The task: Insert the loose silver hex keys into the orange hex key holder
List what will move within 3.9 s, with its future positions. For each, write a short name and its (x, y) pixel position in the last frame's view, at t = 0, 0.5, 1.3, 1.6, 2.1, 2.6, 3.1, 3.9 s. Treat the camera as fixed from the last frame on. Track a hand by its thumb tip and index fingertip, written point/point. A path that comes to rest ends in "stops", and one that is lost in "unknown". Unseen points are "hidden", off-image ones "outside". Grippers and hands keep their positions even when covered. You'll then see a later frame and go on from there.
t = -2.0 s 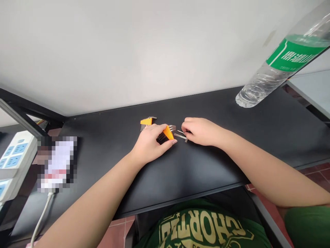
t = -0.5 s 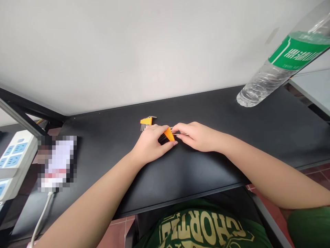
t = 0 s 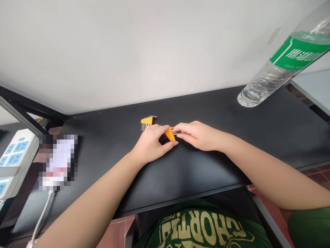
left hand: (176, 142)/(171, 138) (176, 143)/(170, 137) (176, 145)/(173, 141) (177, 141)/(171, 136) (176, 138)/(171, 133) (176, 140)/(172, 130) stops
right hand: (180, 135)/(173, 136) (179, 136)/(180, 139) (180, 139)/(180, 139) (179, 134)/(179, 132) (175, 128)/(179, 127) (171, 133)/(176, 129) (173, 132)/(180, 138) (184, 136)/(187, 137)

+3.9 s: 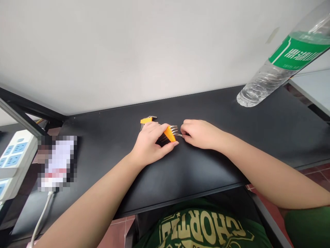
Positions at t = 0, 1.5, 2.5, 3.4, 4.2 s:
orange hex key holder: (170, 134) (174, 139) stops
medium silver hex key: (179, 135) (187, 139) (187, 137) (186, 138) (183, 134)
left hand: (176, 142)/(171, 130) (178, 149)/(177, 136) (177, 147)/(174, 137) stops
right hand: (184, 136)/(187, 137) (196, 141)/(196, 142) (193, 140)/(196, 142) (194, 139)/(196, 141) (191, 135)/(193, 137)

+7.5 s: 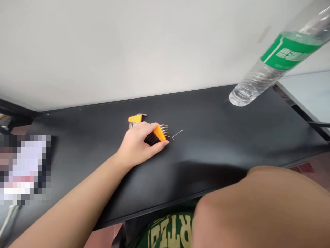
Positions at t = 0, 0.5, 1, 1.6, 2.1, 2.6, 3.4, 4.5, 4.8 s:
orange hex key holder: (159, 133) (168, 134) (165, 132) (163, 131) (164, 133) (166, 135) (158, 126) stops
medium silver hex key: hidden hidden (168, 165) (172, 132) (173, 134) (173, 137) hidden hidden hidden
small silver hex key: (169, 136) (169, 136) (169, 136) (169, 136) (169, 136) (170, 137) (172, 137) (183, 120) (175, 118)
left hand: (172, 142)/(167, 133) (173, 143)/(167, 132) (171, 141)/(166, 130) (171, 139)/(165, 128) (170, 140)/(165, 131) (172, 142)/(167, 135) (165, 133)/(160, 121) (165, 131)/(158, 120) (167, 133)/(161, 123)

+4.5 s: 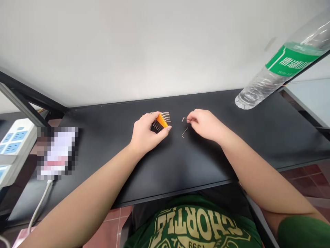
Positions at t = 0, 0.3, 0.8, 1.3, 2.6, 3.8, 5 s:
orange hex key holder: (162, 121) (164, 122) (166, 124) (166, 127) (164, 124) (166, 126) (172, 127)
small silver hex key: (185, 118) (179, 114) (173, 125) hidden hidden hidden hidden
thin silver hex key: (185, 131) (185, 131) (185, 131) hidden (179, 129) (174, 129) hidden
left hand: (169, 127)/(163, 117) (171, 128)/(166, 120) (172, 130)/(168, 122) (172, 131)/(168, 126) (172, 131)/(166, 127) (173, 132)/(168, 130) (175, 132)/(171, 129)
right hand: (192, 124)/(188, 126) (178, 121)/(176, 121) (176, 124)/(174, 123) (176, 128)/(165, 124) (183, 131)/(176, 125) (179, 128)/(170, 128) (176, 132)/(166, 120)

